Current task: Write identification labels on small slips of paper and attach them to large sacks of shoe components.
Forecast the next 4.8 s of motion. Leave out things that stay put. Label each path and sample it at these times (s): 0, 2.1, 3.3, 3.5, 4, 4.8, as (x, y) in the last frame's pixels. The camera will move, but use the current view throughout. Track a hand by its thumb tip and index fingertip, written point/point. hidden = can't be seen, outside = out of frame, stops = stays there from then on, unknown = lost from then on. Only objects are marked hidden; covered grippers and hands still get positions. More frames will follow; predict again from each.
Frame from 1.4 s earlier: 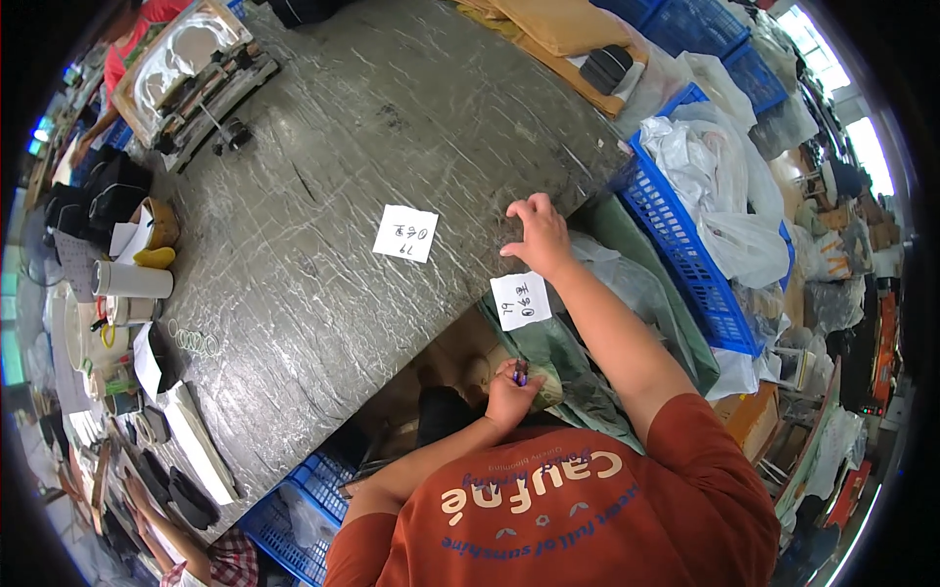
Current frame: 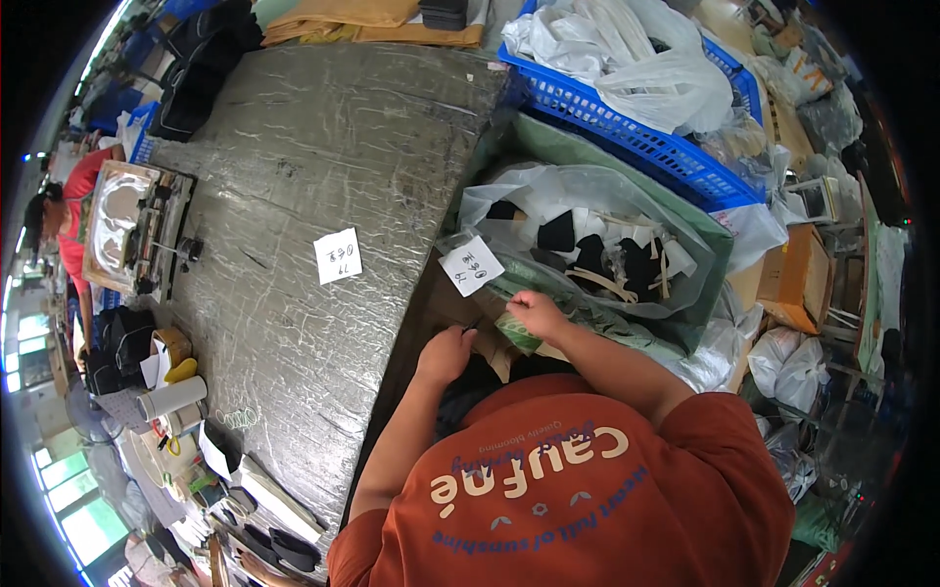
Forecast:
white paper label with handwriting: (472, 266) (562, 310) (457, 289) stops
roll of clear tape with green core: (519, 329) (604, 338) (536, 334) stops
purple thread snips: hidden (495, 290) (381, 262) (382, 268) (485, 355) (502, 343)
left hand: (471, 333)/(461, 341) (516, 303)/(524, 308) (406, 274)/(385, 280) (406, 275)/(384, 283) (480, 358)/(480, 364) (498, 346)/(495, 357)
right hand: (506, 308)/(507, 310) (632, 332)/(626, 332) (516, 313)/(524, 313) stops

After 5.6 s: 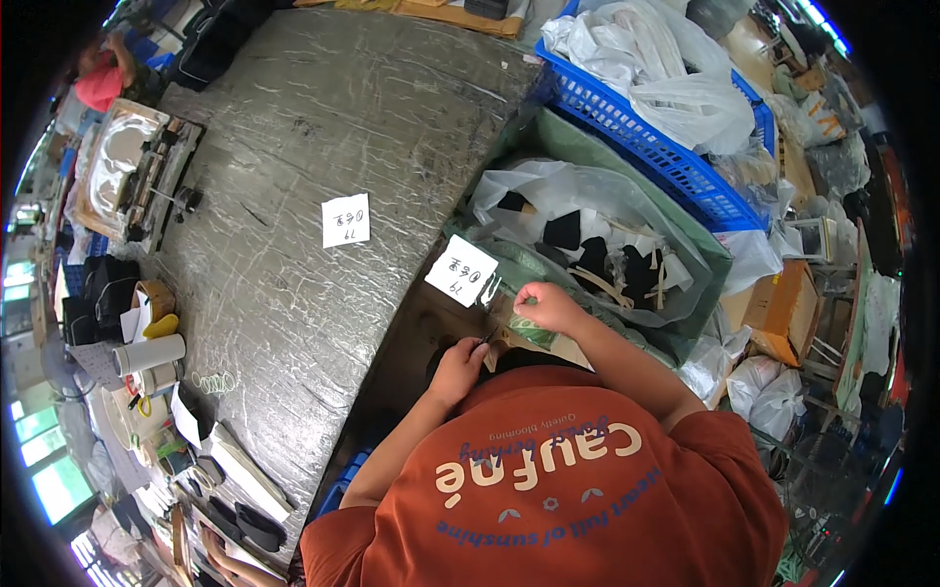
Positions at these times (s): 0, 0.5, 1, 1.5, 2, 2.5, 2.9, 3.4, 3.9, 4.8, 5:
white paper label with handwriting: (345, 220) (345, 220) (345, 220) (345, 220) (345, 220) (345, 220) (347, 222) (372, 294) stops
roll of clear tape with green core: (532, 327) (533, 327) (546, 323) (540, 300) (537, 291) (526, 287) (507, 302) (467, 335) (424, 344) (425, 349) (431, 344)
purple thread snips: (486, 340) (456, 330) (452, 305) (453, 307) (446, 312) (437, 323) (352, 255) (356, 335) (394, 317) (316, 287) (293, 261)
left hand: (483, 346)/(481, 346) (488, 342)/(477, 340) (482, 308)/(482, 312) (478, 312)/(480, 310) (466, 309)/(469, 303) (455, 322)/(460, 320) (350, 267)/(349, 243) (366, 324)/(364, 309) (405, 323)/(399, 321) (323, 284)/(319, 288) (307, 260)/(305, 263)
right hand: (515, 311)/(518, 309) (515, 315)/(520, 310) (524, 318)/(528, 309) (526, 286)/(533, 277) (521, 274)/(527, 268) (514, 271)/(517, 267) (500, 285)/(500, 283) (455, 310)/(458, 310) (419, 344)/(413, 313) (421, 360)/(442, 348) (426, 342)/(449, 336)

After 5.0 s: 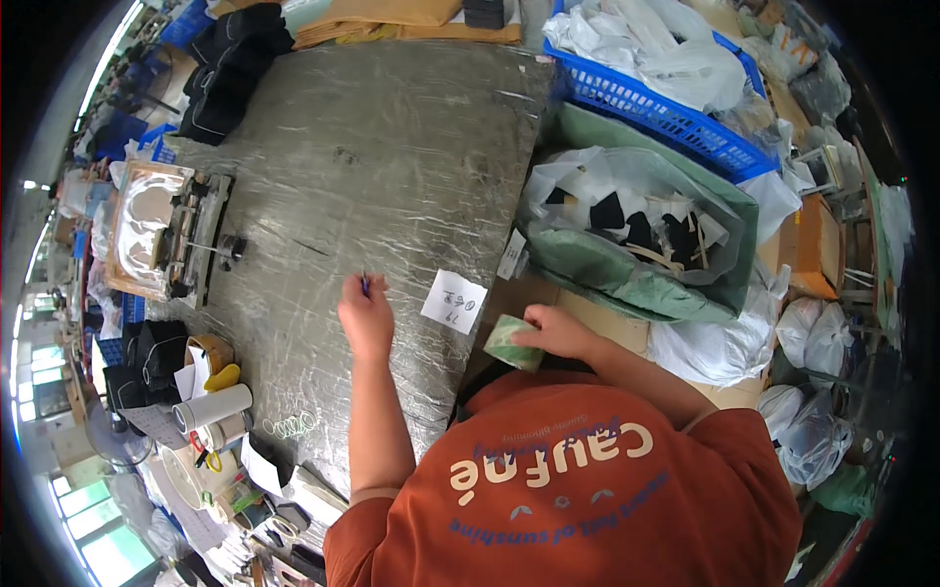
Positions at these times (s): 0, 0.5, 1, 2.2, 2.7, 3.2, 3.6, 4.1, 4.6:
white paper label with handwriting: (454, 301) (454, 304) (457, 306) (526, 326) stops
roll of clear tape with green core: (514, 342) (523, 342) (525, 342) (583, 343) (580, 347) (583, 335) stops
purple thread snips: (366, 283) (372, 264) (375, 272) (417, 304) (503, 367) (497, 348) (495, 349) (489, 363) (553, 371)
left hand: (381, 280)/(378, 284) (377, 266)/(373, 273) (380, 271)/(371, 273) (429, 297)/(425, 306) (531, 355)/(523, 356) (521, 333)/(515, 334) (519, 333)/(513, 334) (507, 349)/(503, 351) (559, 374)/(548, 373)
right hand: (511, 339)/(528, 332) (506, 315)/(527, 327) (508, 314)/(535, 326) (575, 336)/(582, 335) (575, 338)/(565, 328) (566, 334)/(562, 318) (561, 333)/(563, 325) (568, 334)/(566, 333) (569, 330)/(570, 330)

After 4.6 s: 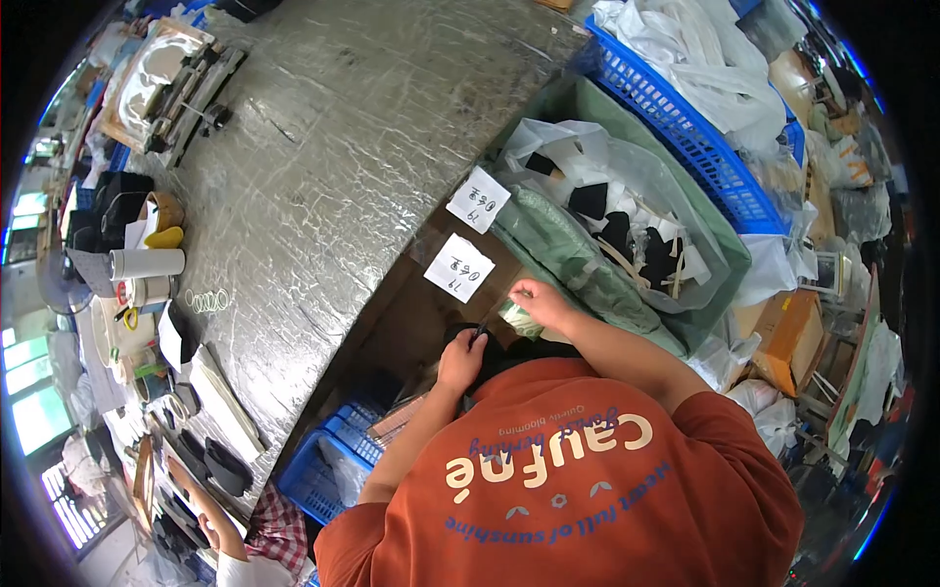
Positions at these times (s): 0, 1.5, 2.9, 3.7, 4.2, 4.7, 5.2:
roll of clear tape with green core: (521, 316) (553, 320) (483, 306) (401, 329) (330, 271) (256, 301) (202, 338)
purple thread snips: (477, 333) (450, 306) (460, 316) (350, 334) (270, 300) (213, 327) (202, 369)
left hand: (481, 338)/(472, 334) (474, 299)/(473, 299) (473, 319)/(459, 314) (365, 337)/(355, 338) (291, 301)/(290, 308) (228, 316)/(229, 322) (208, 354)/(210, 355)
right hand: (509, 299)/(510, 299) (541, 306)/(543, 304) (491, 322)/(470, 291) (432, 343)/(393, 290) (354, 293)/(327, 252) (282, 314)/(262, 277) (273, 318)/(246, 276)

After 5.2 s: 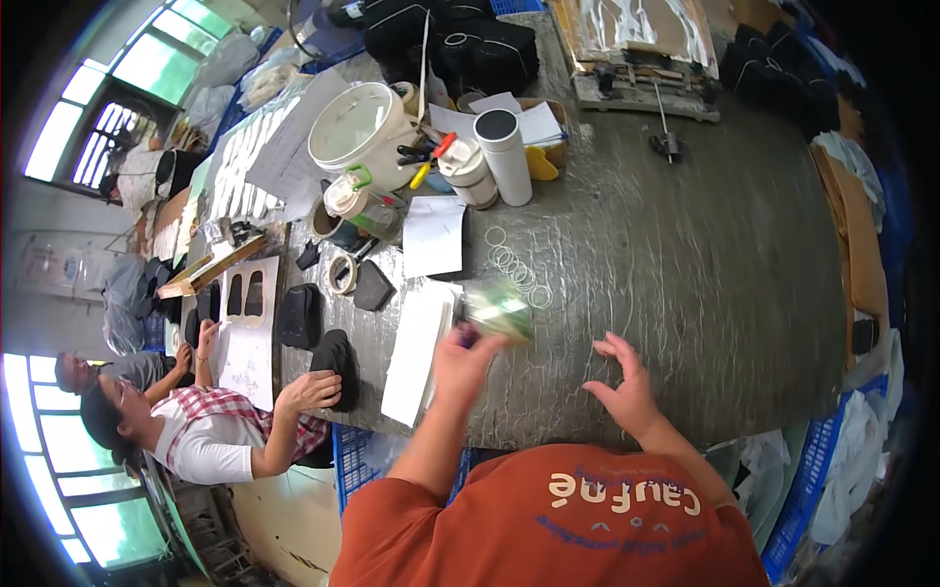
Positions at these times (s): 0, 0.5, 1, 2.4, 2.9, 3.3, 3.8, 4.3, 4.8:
white paper label with handwriting: (729, 445) (729, 445) (729, 445) (729, 445) (717, 414) (708, 552) outside outside outside
roll of clear tape with green core: (498, 311) (362, 262) (361, 266) hidden hidden hidden hidden hidden hidden
purple thread snips: (466, 335) (369, 289) (306, 259) hidden hidden hidden hidden hidden hidden
left hand: (495, 337)/(486, 331) (366, 287)/(363, 275) (311, 268)/(305, 262) (699, 436)/(697, 438) (707, 390)/(702, 397) (718, 525)/(715, 525) outside outside outside
right hand: (587, 388)/(608, 338) (614, 388)/(617, 365) (620, 383)/(621, 369) (684, 523)/(688, 518) (667, 561)/(669, 557) (670, 566)/(670, 561) outside outside outside

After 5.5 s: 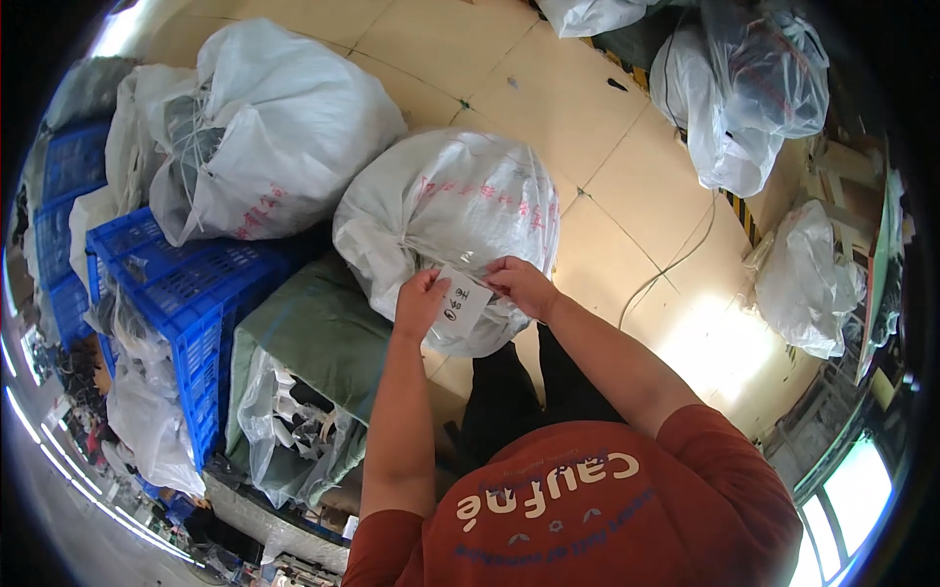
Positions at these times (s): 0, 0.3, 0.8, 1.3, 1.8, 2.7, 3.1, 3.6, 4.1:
left hand: (446, 283)/(445, 276) (449, 280)/(448, 279) (445, 280)/(438, 279) (439, 295)/(428, 283) (426, 335)/(423, 330) (428, 327)/(425, 323) (423, 321)/(404, 308) (460, 279)/(454, 278) (462, 281)/(459, 277)
right hand: (488, 278)/(484, 272) (484, 266)/(486, 273) (484, 267)/(486, 274) (479, 272)/(481, 277) (482, 272)/(486, 277) (489, 266)/(498, 263) (489, 268)/(506, 260) (488, 268)/(503, 260) (489, 279)/(505, 271)

